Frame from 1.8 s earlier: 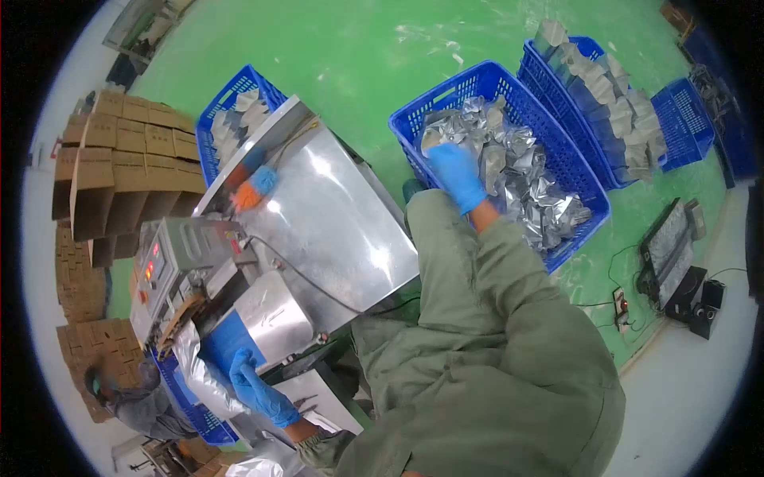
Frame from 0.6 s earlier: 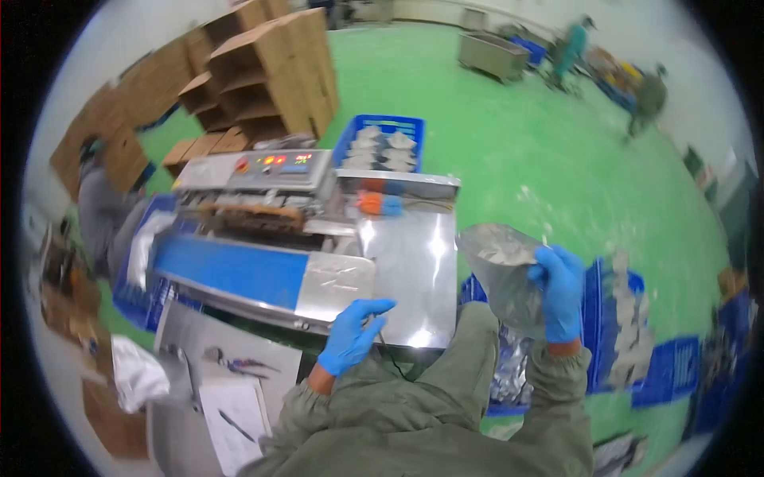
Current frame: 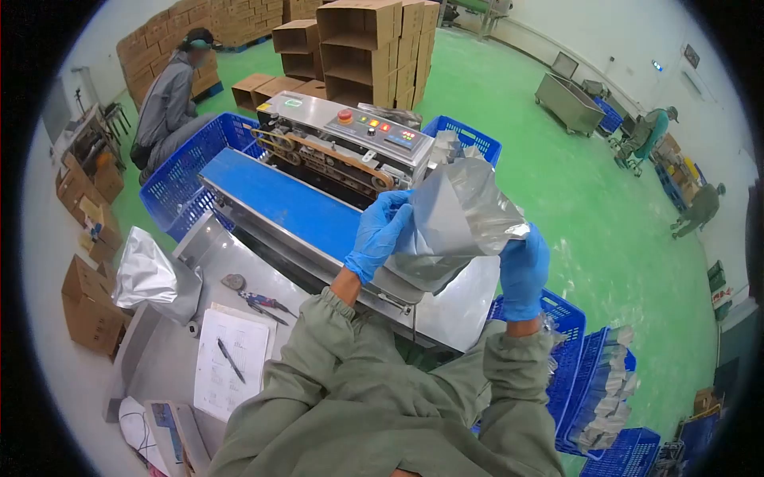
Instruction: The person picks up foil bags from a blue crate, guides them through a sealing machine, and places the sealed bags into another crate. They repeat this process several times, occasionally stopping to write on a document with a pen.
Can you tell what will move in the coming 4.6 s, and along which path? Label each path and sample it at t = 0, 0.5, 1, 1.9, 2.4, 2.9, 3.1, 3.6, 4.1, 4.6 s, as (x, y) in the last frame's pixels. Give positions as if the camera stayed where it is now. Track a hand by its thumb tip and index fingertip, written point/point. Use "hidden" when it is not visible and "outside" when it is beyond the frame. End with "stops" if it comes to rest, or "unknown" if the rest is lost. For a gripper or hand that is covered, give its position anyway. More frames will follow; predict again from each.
silver foil bag: (454, 224) (439, 213) (425, 241) (379, 246) (337, 209) (202, 160) (202, 160) (202, 160) (202, 160) hidden
silver foil bag: hidden hidden hidden hidden hidden (501, 412) (479, 406) (511, 399) (542, 291) (442, 246)
left hand: (408, 206)/(412, 194) (393, 184)/(391, 189) (390, 180)/(386, 185) (355, 193)/(346, 201) (345, 211)/(348, 219) (408, 256)/(407, 219) (473, 285)/(447, 227) (431, 297)/(436, 256) (444, 273)/(455, 240) (406, 230)/(418, 210)
right hand: (514, 229)/(510, 237) (478, 233)/(480, 222) (487, 239)/(482, 243) (432, 237)/(430, 246) (377, 229)/(380, 231) (512, 410)/(514, 415) (471, 415)/(472, 417) (515, 396)/(514, 401) (601, 294)/(601, 279) (507, 227)/(501, 232)

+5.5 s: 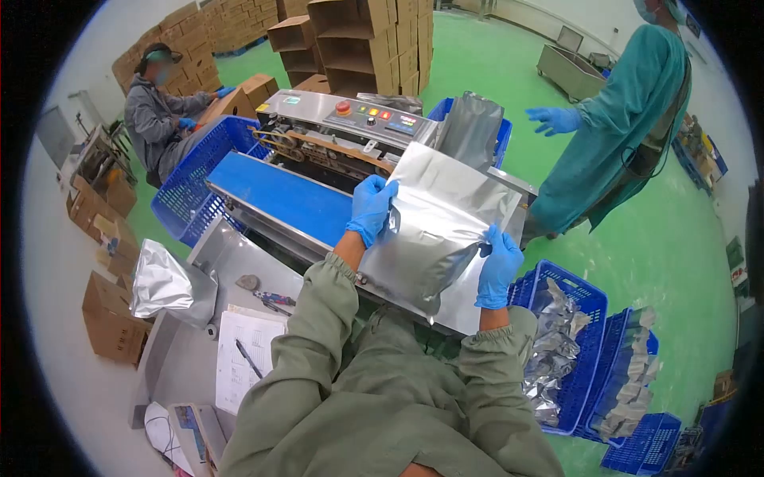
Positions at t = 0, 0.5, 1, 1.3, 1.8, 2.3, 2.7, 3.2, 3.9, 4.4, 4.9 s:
silver foil bag: (436, 229) (401, 244) (349, 220) (344, 193) (344, 193) (344, 193) (344, 193) (344, 193) hidden hidden hidden
silver foil bag: hidden hidden hidden (577, 303) (560, 293) (579, 293) (548, 224) (453, 219) (437, 234) (407, 239) (404, 223)
left hand: (397, 183)/(390, 193) (373, 197)/(366, 204) (341, 174)/(333, 161) (400, 233)/(402, 226) (481, 264)/(478, 264) (461, 278)/(464, 274) (467, 240)/(468, 219) (409, 208)/(406, 202) (401, 186)/(396, 195) (371, 190)/(365, 197) (344, 191)/(348, 189)
right hand: (496, 228)/(487, 231) (452, 228)/(450, 241) (377, 208)/(378, 216) (477, 248)/(468, 247) (548, 283)/(548, 287) (571, 290)/(570, 289) (603, 200)/(598, 197) (505, 237)/(507, 224) (499, 236)/(493, 245) (452, 230)/(449, 237) (405, 220)/(404, 222)

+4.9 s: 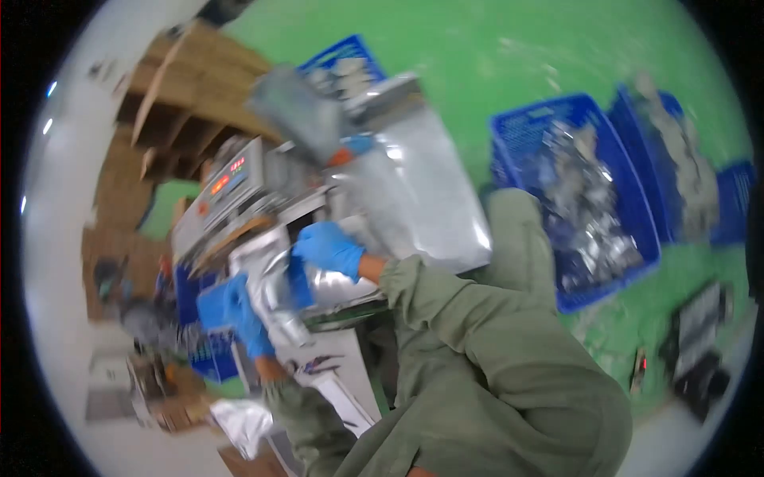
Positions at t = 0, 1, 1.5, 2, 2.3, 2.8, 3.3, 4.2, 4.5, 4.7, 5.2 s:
silver foil bag: (272, 284) (205, 314) (205, 314) (205, 314) hidden hidden hidden hidden hidden hidden hidden
silver foil bag: hidden (567, 140) (290, 240) (309, 224) (324, 222) (339, 254) (288, 275) (204, 315) stops
silver foil bag: hidden hidden hidden hidden hidden hidden hidden (563, 183) (552, 150) (487, 140) (331, 199)
left hand: (240, 285)/(243, 277) (337, 279)/(345, 280) (263, 248)/(256, 226) (233, 281)/(240, 275) (241, 243)/(256, 247) (269, 247)/(277, 257) (231, 277)/(228, 271) (374, 254)/(376, 246) (368, 277)/(368, 269) (360, 282)/(359, 267) (243, 289)/(240, 276)
right hand: (300, 250)/(304, 249) (555, 134)/(555, 135) (291, 94)/(251, 103) (324, 224)/(323, 229) (338, 196)/(344, 207) (333, 216)/(349, 227) (296, 251)/(301, 248) (555, 186)/(555, 189) (563, 148)/(562, 148) (495, 128)/(486, 133) (275, 252)/(253, 257)

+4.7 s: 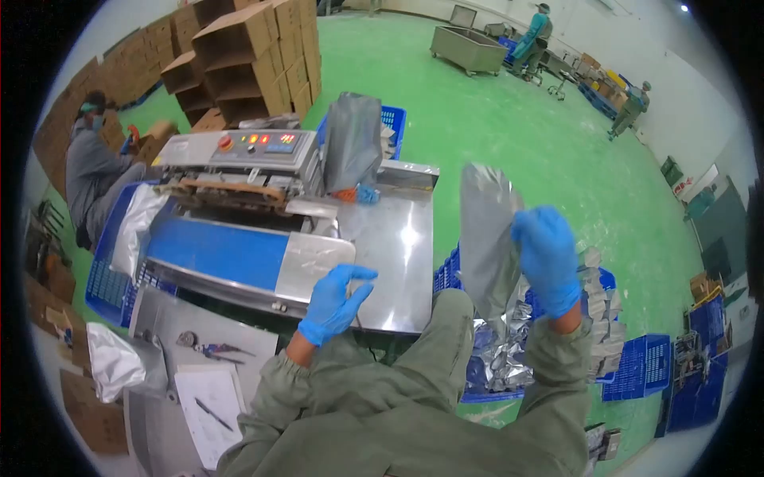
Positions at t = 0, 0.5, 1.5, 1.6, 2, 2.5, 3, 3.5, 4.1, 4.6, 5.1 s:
silver foil bag: (489, 241) (334, 220) (320, 267) (304, 268) (232, 261) (147, 236) (147, 236) (147, 236) hidden hidden hidden
silver foil bag: hidden hidden hidden hidden hidden (486, 331) (480, 330) (508, 260) (298, 234) (310, 238) (314, 251)
left hand: (366, 285)/(369, 275) (255, 232)/(254, 220) (273, 220)/(272, 234) (264, 218)/(263, 231) (224, 207)/(220, 206) (348, 255)/(351, 254) (354, 272)/(357, 272) (378, 283)/(383, 276) (271, 215)/(274, 202) (280, 209)/(287, 212) (282, 204)/(284, 213)
right hand: (526, 230)/(524, 229) (368, 220)/(355, 211) (358, 237)/(359, 248) (343, 238)/(346, 248) (284, 238)/(288, 241) (486, 331)/(487, 337) (475, 335)/(475, 341) (519, 267)/(520, 270) (384, 201)/(376, 200) (385, 240)/(378, 237) (388, 232)/(381, 238)

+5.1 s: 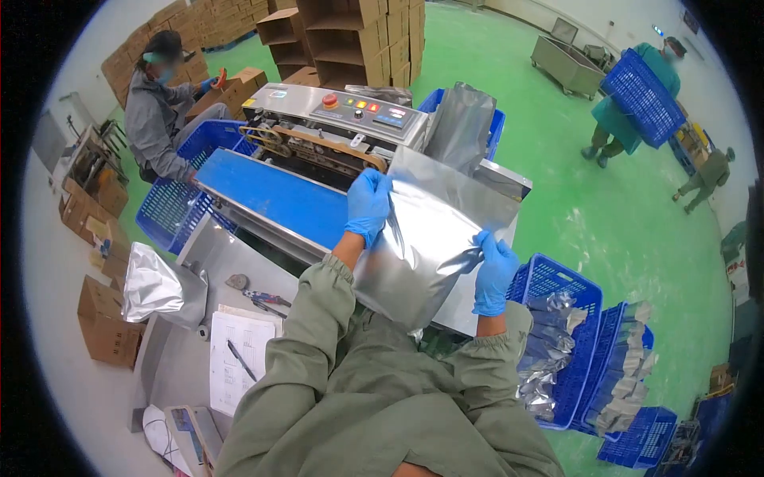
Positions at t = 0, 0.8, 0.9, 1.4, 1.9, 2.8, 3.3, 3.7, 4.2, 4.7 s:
silver foil bag: (430, 236) (368, 221) (368, 211) (447, 162) (447, 162) (447, 162) hidden hidden hidden hidden
black pen: (242, 360) (242, 360) (242, 360) (242, 360) (242, 360) (242, 360) (242, 360) (242, 360) (240, 361) (247, 379)
left hand: (388, 177)/(386, 186) (330, 174)/(325, 181) (310, 170)/(306, 164) (275, 251)/(272, 244) (321, 253)/(318, 245) unknown
right hand: (488, 234)/(479, 238) (408, 209)/(405, 219) (386, 215)/(388, 217) (508, 299)/(499, 301) (536, 341)/(529, 340) unknown

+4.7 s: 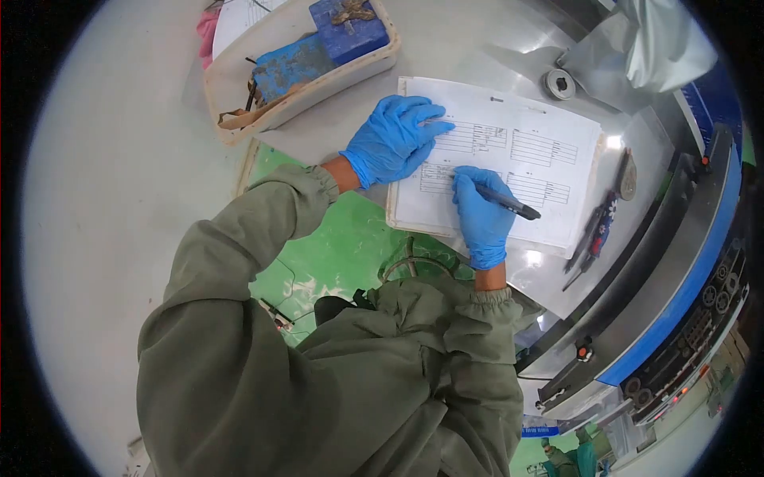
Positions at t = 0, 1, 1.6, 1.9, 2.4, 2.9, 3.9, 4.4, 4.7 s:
silver foil bag: hidden hidden hidden hidden hidden (430, 401) outside outside (593, 476)
black pen: (497, 197) (495, 201) (493, 199) (521, 178) (522, 171) stops
left hand: (425, 140)/(448, 126) (433, 152)/(448, 125) (435, 151)/(447, 125) (435, 153)/(447, 127) (443, 172)/(462, 158) (574, 420)/(610, 425) (545, 474)/outside (634, 437)/(639, 428) (633, 456)/(628, 452)
right hand: (458, 178)/(459, 174) (460, 177)/(461, 172) (461, 175)/(461, 172) (510, 181)/(497, 189) (522, 424)/(512, 421) (423, 406)/(418, 400) outside outside outside

